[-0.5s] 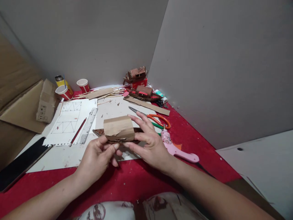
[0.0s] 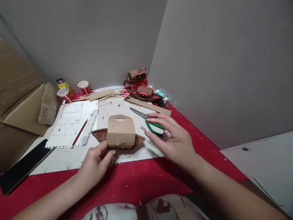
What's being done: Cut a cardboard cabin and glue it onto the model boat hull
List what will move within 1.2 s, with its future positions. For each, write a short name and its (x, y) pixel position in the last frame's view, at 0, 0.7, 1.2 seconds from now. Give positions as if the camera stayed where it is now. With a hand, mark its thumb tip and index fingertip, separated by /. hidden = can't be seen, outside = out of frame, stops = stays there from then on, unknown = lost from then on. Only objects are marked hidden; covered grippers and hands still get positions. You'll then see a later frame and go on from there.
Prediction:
cardboard model boat with tan cabin: (120, 135) (130, 155) (127, 150)
left hand: (114, 151)/(117, 148) (117, 164)/(123, 169) (107, 154)/(108, 156)
right hand: (147, 132)/(145, 123) (141, 147)/(133, 145) (139, 146)/(136, 148)

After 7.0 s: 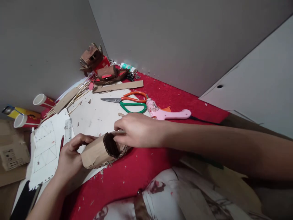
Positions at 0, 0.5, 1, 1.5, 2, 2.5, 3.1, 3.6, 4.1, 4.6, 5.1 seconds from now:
cardboard model boat with tan cabin: (103, 152) (104, 150) (105, 151) (104, 151) (104, 152) (105, 159) (107, 161) (105, 154) (104, 126) (99, 133) (92, 138)
left hand: (98, 149)/(94, 147) (100, 149)/(98, 148) (96, 147)/(96, 147) (99, 148)/(99, 146) (100, 151)/(99, 146) (92, 153)/(96, 148) (90, 158)/(98, 153) (84, 148)/(89, 134) (71, 135)/(74, 122) (82, 133)/(101, 124) (77, 131)/(96, 125)
right hand: (117, 138)/(121, 138) (119, 137)/(117, 138) (117, 137)/(116, 138) (117, 137)/(115, 139) (115, 142)/(114, 140) (118, 143)/(117, 148) (114, 144)/(112, 150) (111, 145)/(112, 146) (94, 124)/(97, 122) (94, 140)/(97, 132) (106, 131)/(105, 123)

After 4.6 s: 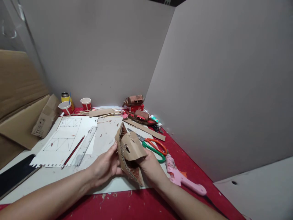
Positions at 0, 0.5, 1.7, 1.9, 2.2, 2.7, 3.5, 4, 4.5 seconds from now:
cardboard model boat with tan cabin: (129, 151) (119, 151) (127, 174) (130, 176) (132, 167) (132, 177) (130, 180) (125, 163) (121, 156)
left hand: (119, 142)/(132, 145) (113, 137)/(125, 143) (127, 156)/(130, 164) (125, 155)/(128, 164) (121, 168)/(126, 152) (117, 177)/(129, 153) (119, 171)/(126, 161) (118, 159)/(123, 154) (122, 156)/(119, 156)
right hand: (127, 154)/(125, 150) (141, 154)/(137, 147) (139, 163)/(130, 151) (134, 164)/(128, 161) (137, 156)/(133, 156) (136, 170)/(130, 167) (133, 167)/(135, 174) (137, 159)/(131, 148) (136, 158)/(131, 156)

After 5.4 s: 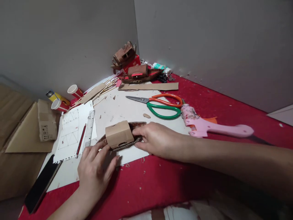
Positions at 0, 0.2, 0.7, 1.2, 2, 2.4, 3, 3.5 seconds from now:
cardboard model boat with tan cabin: (119, 136) (119, 137) (120, 137) (116, 134) (110, 168) (104, 162) (99, 151) (100, 153)
left hand: (114, 156)/(112, 146) (116, 152)/(115, 146) (120, 149)/(122, 149) (116, 148)/(116, 145) (106, 148)/(126, 155) (102, 147)/(114, 146) (101, 144)/(108, 136) (100, 144)/(110, 141)
right hand: (139, 144)/(130, 143) (136, 145)/(126, 142) (133, 144)/(127, 146) (129, 143)/(123, 142) (131, 174)/(123, 164) (125, 155)/(113, 143) (125, 145)/(140, 147) (167, 89)/(169, 93)

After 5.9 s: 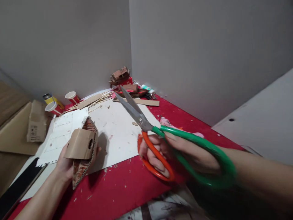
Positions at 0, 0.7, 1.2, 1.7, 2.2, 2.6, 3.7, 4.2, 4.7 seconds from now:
cardboard model boat with tan cabin: (83, 149) (96, 161) (102, 154) (89, 127) (70, 122) (55, 118) (55, 127) (58, 129) (66, 127)
scissors with green and orange handles: (150, 128) (131, 115) (127, 107) (113, 113) (123, 125) (128, 135) (117, 139) stops
left hand: (78, 138)/(88, 135) (98, 131)/(111, 142) (101, 130)/(117, 138) (72, 118)/(86, 112) unknown
right hand: (159, 134)/(144, 160) (118, 137)/(127, 134) (113, 127)/(120, 124) (98, 128)/(108, 128) (112, 134)/(119, 133) (132, 138)/(133, 138) (52, 137)/(76, 147) (52, 141)/(74, 155) (53, 151)/(69, 143)

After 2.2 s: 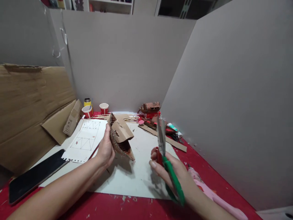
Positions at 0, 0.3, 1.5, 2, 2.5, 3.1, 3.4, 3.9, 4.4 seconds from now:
cardboard model boat with tan cabin: (112, 130) (105, 122) (115, 134) (117, 137) (118, 136) (130, 137) (143, 139) (137, 145) (136, 148)
scissors with green and orange handles: (163, 157) (154, 167) (161, 170) stops
right hand: (149, 161)/(153, 162) (159, 172)/(159, 172) (117, 143)/(122, 159) (116, 147)/(119, 166) (111, 155)/(113, 151) (131, 149)/(126, 151) (145, 152)/(139, 149) (141, 159)/(134, 154) (139, 159)/(133, 157)

